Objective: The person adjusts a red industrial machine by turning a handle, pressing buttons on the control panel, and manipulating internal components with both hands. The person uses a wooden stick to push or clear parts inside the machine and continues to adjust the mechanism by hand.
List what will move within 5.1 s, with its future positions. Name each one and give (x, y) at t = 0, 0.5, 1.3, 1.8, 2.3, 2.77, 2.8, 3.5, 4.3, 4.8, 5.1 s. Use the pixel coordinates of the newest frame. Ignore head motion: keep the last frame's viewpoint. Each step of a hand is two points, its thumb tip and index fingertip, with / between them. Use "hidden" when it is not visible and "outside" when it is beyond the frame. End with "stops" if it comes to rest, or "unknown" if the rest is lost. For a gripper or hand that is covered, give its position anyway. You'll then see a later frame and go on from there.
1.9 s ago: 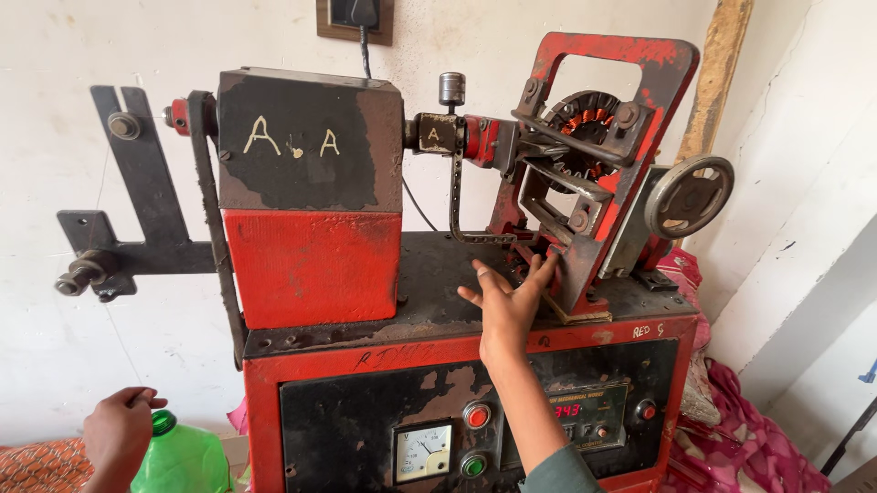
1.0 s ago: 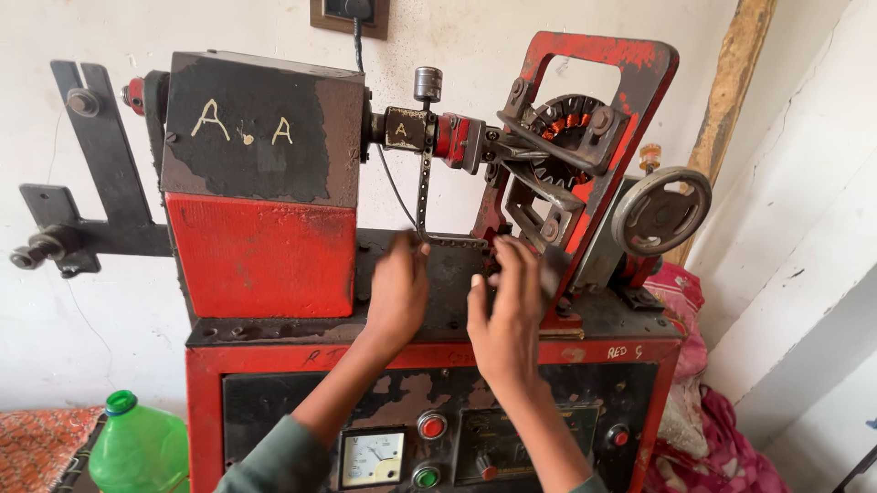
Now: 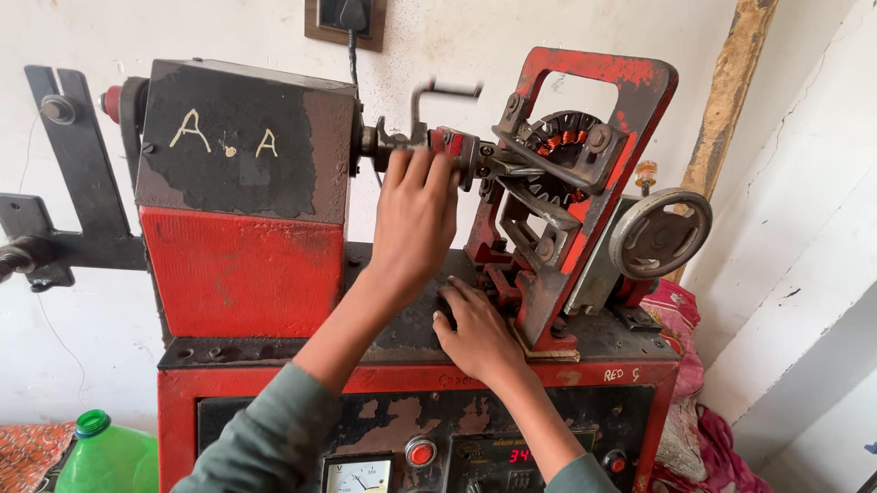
left hand: (451, 175)/(447, 169) (465, 54)/(420, 27) (437, 61)/(453, 120) (484, 252)/(476, 223) (532, 232)/(529, 211) (524, 235)/(545, 198) (525, 234)/(545, 197) (425, 310)/(438, 254) (217, 322)/(230, 287) (98, 158)/(86, 142) (103, 197)/(53, 149)
right hand: (440, 315)/(446, 288) (439, 317)/(446, 291) (439, 316)/(444, 293) (423, 312)/(431, 278) (436, 322)/(445, 287) (429, 313)/(438, 287) (429, 313)/(439, 286) (428, 302)/(429, 278) (375, 314)/(364, 302) (121, 118)/(110, 93) (116, 130)/(80, 69)

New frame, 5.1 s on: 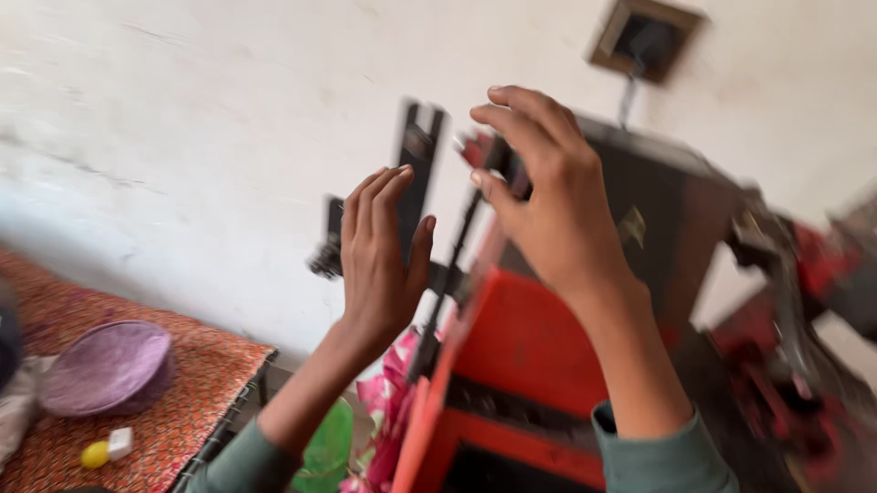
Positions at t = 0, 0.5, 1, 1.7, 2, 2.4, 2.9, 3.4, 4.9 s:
left hand: (424, 217)/(406, 170) outside/(621, 449) outside/(596, 466) outside/(561, 472) outside/(562, 485) outside/(566, 478) (604, 482)/(593, 473) (647, 249)/(593, 155) (515, 278)/(526, 217)
right hand: (475, 169)/(475, 112) outside outside outside outside outside/(703, 476) outside/(648, 485) outside/(646, 482) outside/(650, 486)

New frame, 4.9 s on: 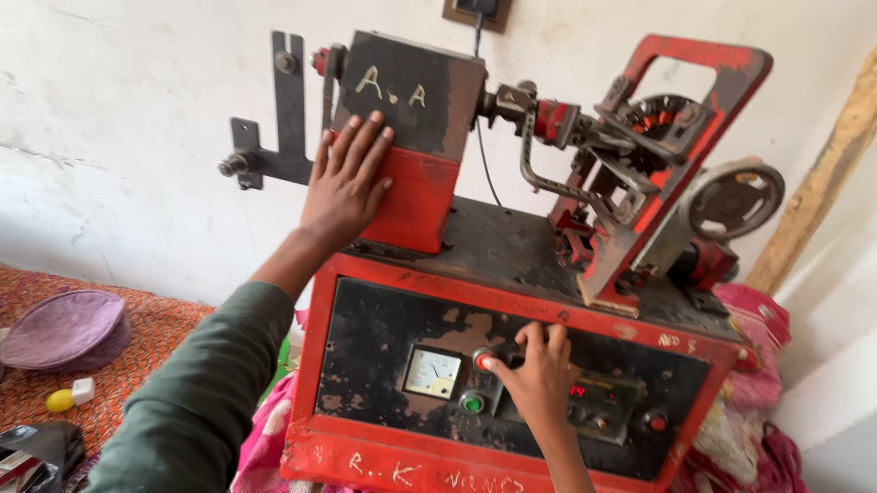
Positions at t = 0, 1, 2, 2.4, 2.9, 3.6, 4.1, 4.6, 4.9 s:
left hand: (389, 180)/(389, 129) (384, 182)/(382, 134) (274, 123)/(268, 114) (262, 113)/(264, 130) (259, 114)/(260, 124) (262, 110)/(265, 116) (270, 111)/(271, 116) (272, 113)/(275, 125) (273, 112)/(275, 126)
right hand: (487, 363)/(522, 345) (484, 363)/(520, 347) (754, 43)/(748, 40) (755, 49)/(745, 42) (756, 54)/(742, 42) (750, 61)/(739, 39) (758, 66)/(744, 44) stops

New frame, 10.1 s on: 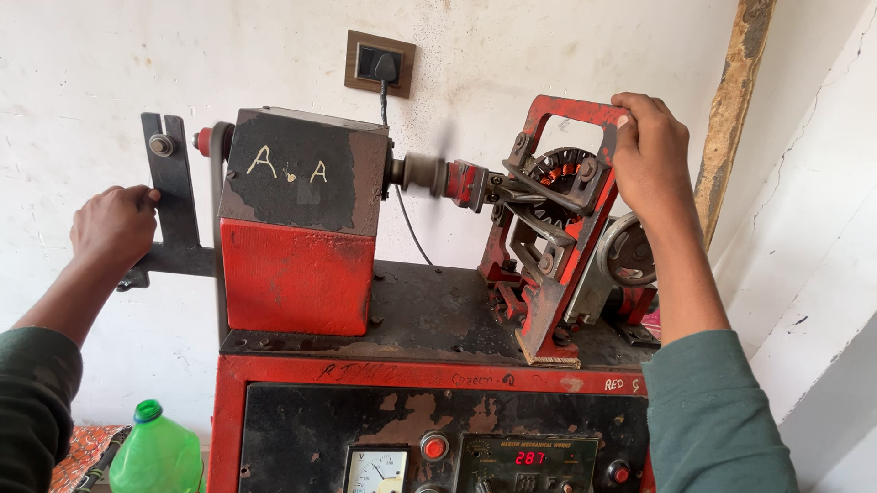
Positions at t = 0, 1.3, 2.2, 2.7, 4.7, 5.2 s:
left hand: (153, 190)/(154, 206) (153, 190)/(152, 207) (153, 191)/(151, 206) (152, 188)/(146, 212) (372, 219)/(362, 178) (368, 215)/(368, 177)
right hand: (634, 122)/(616, 100) (630, 123)/(614, 104) (631, 122)/(614, 103) (630, 123)/(615, 101) (617, 116)/(618, 123) (632, 112)/(626, 112)

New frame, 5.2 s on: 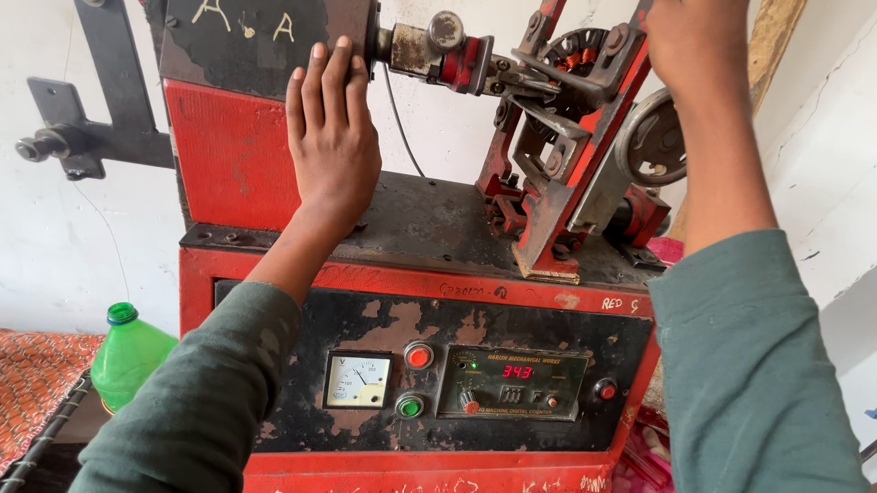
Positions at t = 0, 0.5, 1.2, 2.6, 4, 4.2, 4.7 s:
left hand: (354, 110)/(354, 59) (352, 111)/(352, 67) (357, 124)/(351, 76) (360, 126)/(353, 77) stops
right hand: outside outside outside outside outside (640, 4)/outside (635, 5)/outside

